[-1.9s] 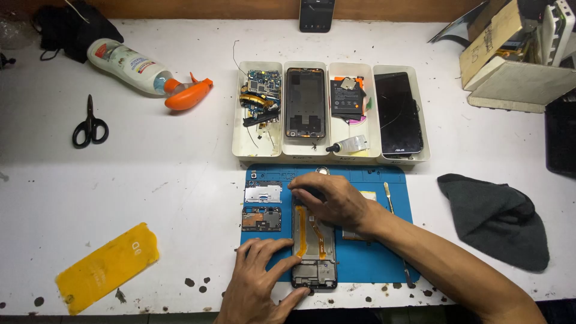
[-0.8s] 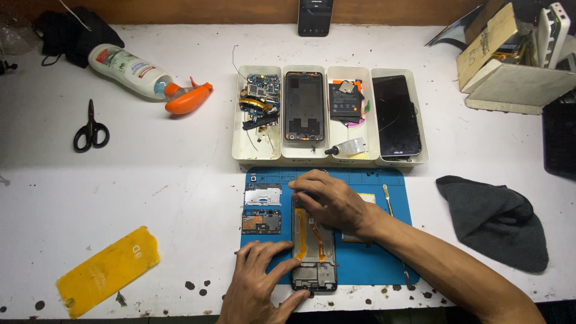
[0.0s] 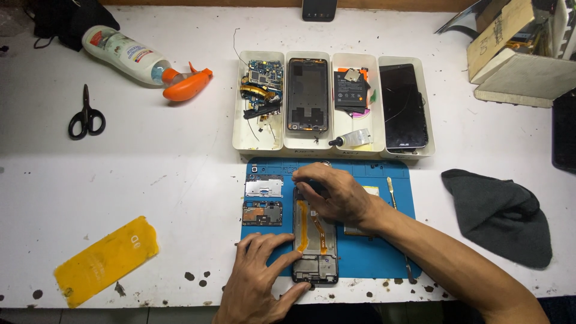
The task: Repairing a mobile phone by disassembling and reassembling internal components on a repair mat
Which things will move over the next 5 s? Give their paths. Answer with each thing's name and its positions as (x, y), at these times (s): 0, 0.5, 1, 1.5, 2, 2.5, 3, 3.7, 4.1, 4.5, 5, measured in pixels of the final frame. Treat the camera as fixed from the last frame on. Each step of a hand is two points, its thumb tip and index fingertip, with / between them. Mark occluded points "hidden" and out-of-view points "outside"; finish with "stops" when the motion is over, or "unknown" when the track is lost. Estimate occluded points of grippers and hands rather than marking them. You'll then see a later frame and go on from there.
small black-handled screwdriver: (313, 184) (316, 186) (317, 181) (317, 173) (318, 176) hidden hidden hidden (345, 181) (378, 182) (371, 189)
left hand: (309, 284)/(301, 252) (309, 285)/(301, 253) (309, 285)/(302, 252) (308, 285)/(301, 251) (309, 286)/(301, 250) (308, 286)/(302, 250) (308, 284)/(301, 252) (307, 289)/(299, 253) (308, 288)/(301, 252) (304, 245)/(301, 221) (318, 201)/(315, 191)
right hand: (300, 189)/(296, 176) (300, 187)/(297, 175) (304, 186)/(301, 171) (306, 176)/(312, 166) (309, 176)/(307, 172) (307, 184)/(296, 169) (309, 189)/(295, 169) (323, 187)/(299, 172) (343, 188)/(332, 169) (372, 176)/(368, 160) (356, 191)/(350, 173)

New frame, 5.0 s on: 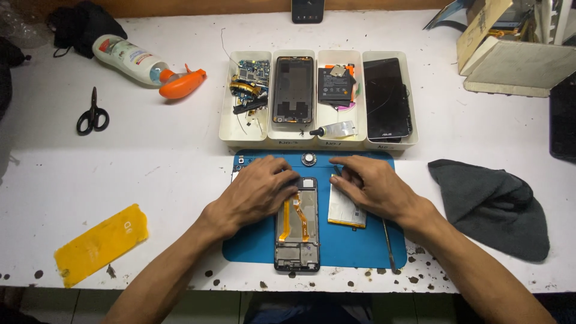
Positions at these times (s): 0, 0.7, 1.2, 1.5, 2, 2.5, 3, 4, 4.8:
small black-handled screwdriver: (347, 174) (336, 183) (337, 182) (337, 182) (336, 179) (333, 182) stops
long metal spudger: (385, 225) (385, 225) (385, 225) (385, 225) (385, 225) (385, 225) (385, 225) (368, 164) (367, 188)
left hand: (298, 188)/(296, 179) (282, 189)/(291, 180) (278, 188)/(298, 166) (282, 185)/(299, 169) (280, 183)/(301, 170) (286, 189)/(300, 181) (272, 170)/(264, 174) (279, 190)/(282, 178) (282, 188)/(285, 179)
right hand: (334, 178)/(330, 161) (336, 181)/(329, 169) (335, 184)/(329, 172) (334, 183)/(328, 173) (340, 179)/(332, 167) (353, 180)/(348, 165) (371, 206)/(398, 213) (364, 160)/(358, 141) (331, 196)/(328, 187)

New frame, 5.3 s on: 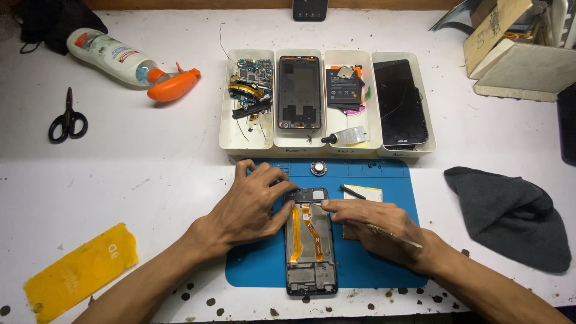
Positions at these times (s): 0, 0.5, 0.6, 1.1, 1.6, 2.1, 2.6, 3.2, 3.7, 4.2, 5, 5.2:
long metal spudger: (373, 228) (369, 234) (369, 234) (362, 246) (340, 270) (354, 253) (374, 232) (393, 163) (385, 165) (382, 165) (391, 162) (391, 162)
left hand: (294, 206)/(296, 188) (294, 207)/(296, 188) (294, 206)/(297, 189) (294, 206)/(296, 189) (294, 206)/(295, 190) (294, 205)/(296, 190) (291, 203)/(295, 190) (293, 201)/(295, 190) (293, 203)/(297, 189) (280, 208)/(294, 176) (293, 204)/(287, 185) (295, 206)/(294, 191)
right hand: (341, 228)/(333, 218) (344, 229)/(332, 222) (343, 229)/(331, 222) (340, 236)/(326, 223) (324, 248)/(314, 238) (329, 240)/(319, 224) (337, 221)/(327, 219) (374, 165)/(365, 165) (364, 167)/(357, 167) (362, 170)/(354, 164) (364, 172)/(363, 157) (364, 171)/(363, 157)

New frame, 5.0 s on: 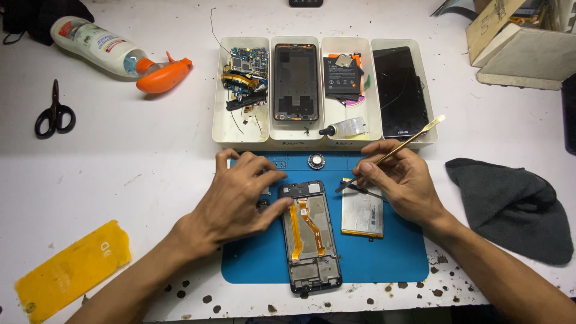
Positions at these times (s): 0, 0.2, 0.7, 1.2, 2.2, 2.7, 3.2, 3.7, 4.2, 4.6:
long metal spudger: (391, 154) (390, 154) (395, 152) (391, 161) (376, 175) (377, 169) (363, 135) (359, 131) (374, 127) (349, 160)
silver metal shield plate: hidden hidden (242, 176) (241, 178) (237, 183) (232, 185) stops
left hand: (289, 199)/(284, 179) (292, 200)/(291, 185) (291, 193)/(293, 181) (292, 199)/(297, 177) (287, 196)/(295, 174) (290, 197)/(298, 181) (301, 195)/(304, 184) (302, 198)/(304, 186) (302, 194)/(309, 181) (306, 192)/(312, 159)
right hand: (363, 165)/(362, 149) (362, 164)/(362, 149) (367, 163)/(366, 149) (366, 169)/(360, 159) (360, 184)/(351, 179) (363, 173)/(355, 168) (342, 146)/(339, 131) (340, 140)/(340, 132) (354, 136)/(348, 130) (327, 186)/(328, 167)

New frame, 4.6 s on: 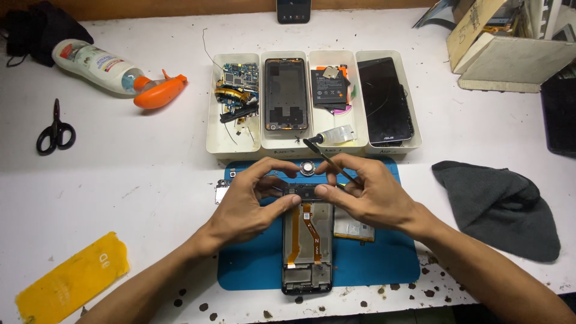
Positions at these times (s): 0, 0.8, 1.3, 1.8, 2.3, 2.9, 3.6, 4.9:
opened phone chassis with orange flex cables: (308, 238) (310, 227) (309, 227) (307, 228) (304, 236) (307, 244) stops
small black-handled screwdriver: (337, 191) (337, 191) (337, 191) (337, 191) (337, 191) hidden hidden (303, 181)
long metal spudger: (336, 167) (352, 173) (345, 171) (338, 168) (341, 161) (333, 177) (331, 181) (320, 180)
left hand: (296, 198)/(301, 167) (286, 190)/(298, 175) (285, 190)/(295, 174) (286, 193)/(294, 170) (282, 198)/(285, 186) (286, 202)/(287, 195) (289, 204)/(288, 194) (285, 214)/(288, 209)
right hand: (316, 192)/(317, 174) (326, 179)/(319, 185) (327, 168)/(320, 185) (321, 172)/(315, 186) (340, 156)/(328, 153) (337, 177)/(330, 174) (332, 182)/(327, 183) (314, 165)/(307, 166)

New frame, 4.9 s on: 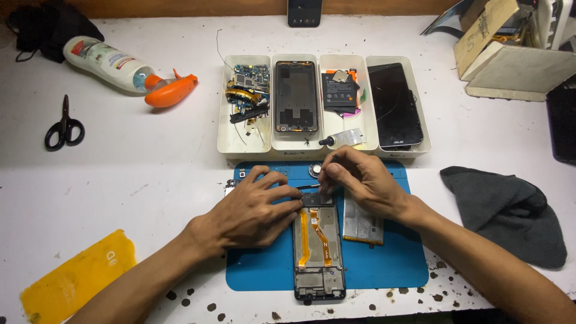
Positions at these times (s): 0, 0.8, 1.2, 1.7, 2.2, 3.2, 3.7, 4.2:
small black-handled screwdriver: (327, 181) (316, 182) (315, 184) (336, 163) (328, 170) (329, 170) (338, 170) (330, 175)
right hand: (326, 166)/(319, 167) (307, 177)/(309, 173) (309, 177)/(308, 171) (325, 163)/(335, 156) (330, 173)/(317, 170) (335, 174)/(320, 169) (342, 172)/(325, 161) (327, 193)/(314, 166)

